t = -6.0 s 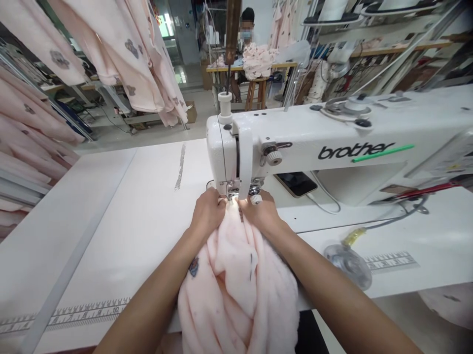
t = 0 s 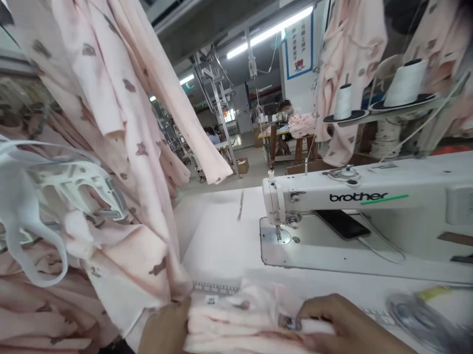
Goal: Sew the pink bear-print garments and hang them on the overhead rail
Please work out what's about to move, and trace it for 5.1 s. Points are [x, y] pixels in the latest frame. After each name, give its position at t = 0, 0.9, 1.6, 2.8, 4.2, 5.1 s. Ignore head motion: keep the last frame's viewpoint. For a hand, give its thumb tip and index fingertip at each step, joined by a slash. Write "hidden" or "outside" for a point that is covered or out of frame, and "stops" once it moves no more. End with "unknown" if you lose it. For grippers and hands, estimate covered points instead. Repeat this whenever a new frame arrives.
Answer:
pink bear-print garment: [240, 323] [301, 345] [298, 342] [281, 302] [284, 301] [284, 302]
right hand: [302, 327]/[302, 321] [306, 292]/[296, 286] [284, 284]/[291, 294] [289, 242]/[289, 244] [292, 234]/[293, 235] [293, 233]/[292, 235]

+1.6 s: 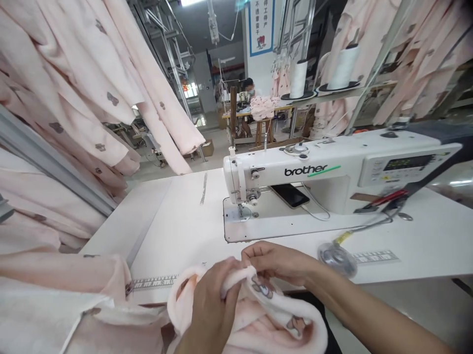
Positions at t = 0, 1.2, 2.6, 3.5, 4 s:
pink bear-print garment: [255, 320] [240, 278] [244, 274] [244, 274] [247, 265]
left hand: [231, 279]/[232, 260] [237, 221]/[240, 223] [236, 212]/[239, 212] [236, 208]/[237, 206] [235, 208]/[237, 207]
right hand: [243, 266]/[250, 273] [248, 220]/[248, 222] [251, 212]/[252, 212] [252, 210]/[251, 212] [254, 205]/[254, 208]

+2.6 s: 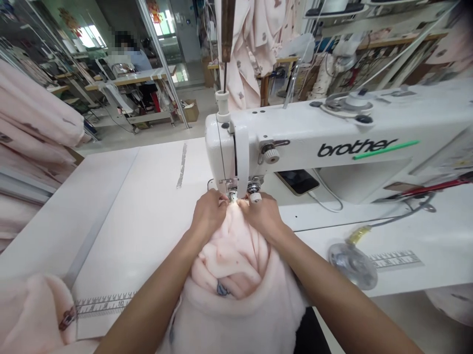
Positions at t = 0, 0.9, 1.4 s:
pink bear-print garment: [233, 285] [233, 282] [237, 274]

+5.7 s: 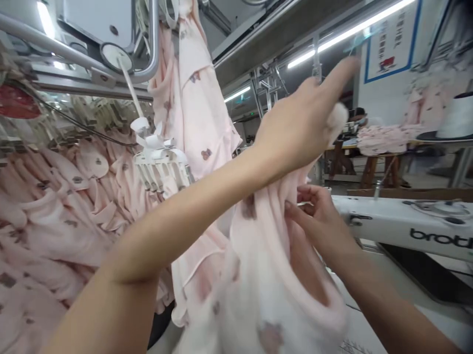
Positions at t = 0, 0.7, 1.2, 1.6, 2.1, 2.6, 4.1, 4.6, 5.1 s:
pink bear-print garment: [270, 270] [326, 329] [342, 353] outside [326, 343] [328, 344] [322, 327] [321, 309] [324, 319]
right hand: [284, 200]/[293, 190] [364, 319]/[361, 314] [361, 315]/[355, 314] [343, 303]/[352, 321] [341, 307]/[343, 313] [349, 307]/[342, 314] [339, 263]/[341, 267] stops

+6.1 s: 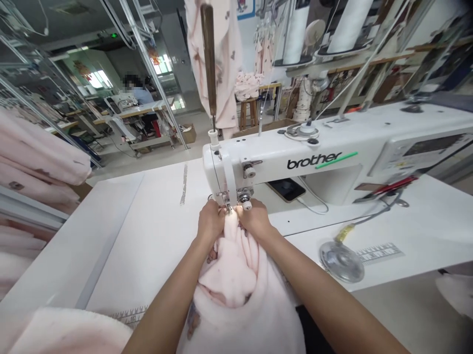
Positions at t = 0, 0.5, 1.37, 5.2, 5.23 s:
pink bear-print garment: [236, 290] [237, 309] [237, 289] hidden hidden

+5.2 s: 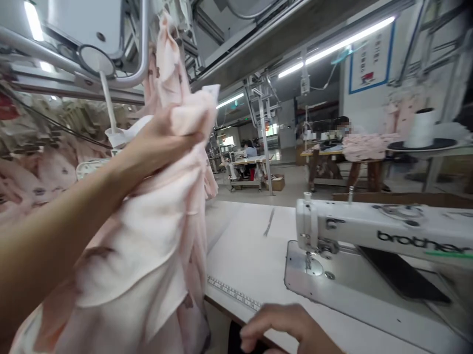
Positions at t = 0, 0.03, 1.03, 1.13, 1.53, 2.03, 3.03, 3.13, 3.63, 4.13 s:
pink bear-print garment: [148, 241] [159, 236] [280, 324] [280, 324] [305, 317] [308, 315] [292, 325] [294, 332] [299, 335] [287, 324]
left hand: [197, 131]/[191, 123] [217, 132]/[209, 118] [254, 304]/[263, 275] [272, 295]/[278, 275] [305, 287]/[316, 295] [300, 306]/[316, 291] [289, 287]/[298, 279] [292, 292]/[302, 283] [294, 298]/[306, 290] [286, 276]/[287, 262]

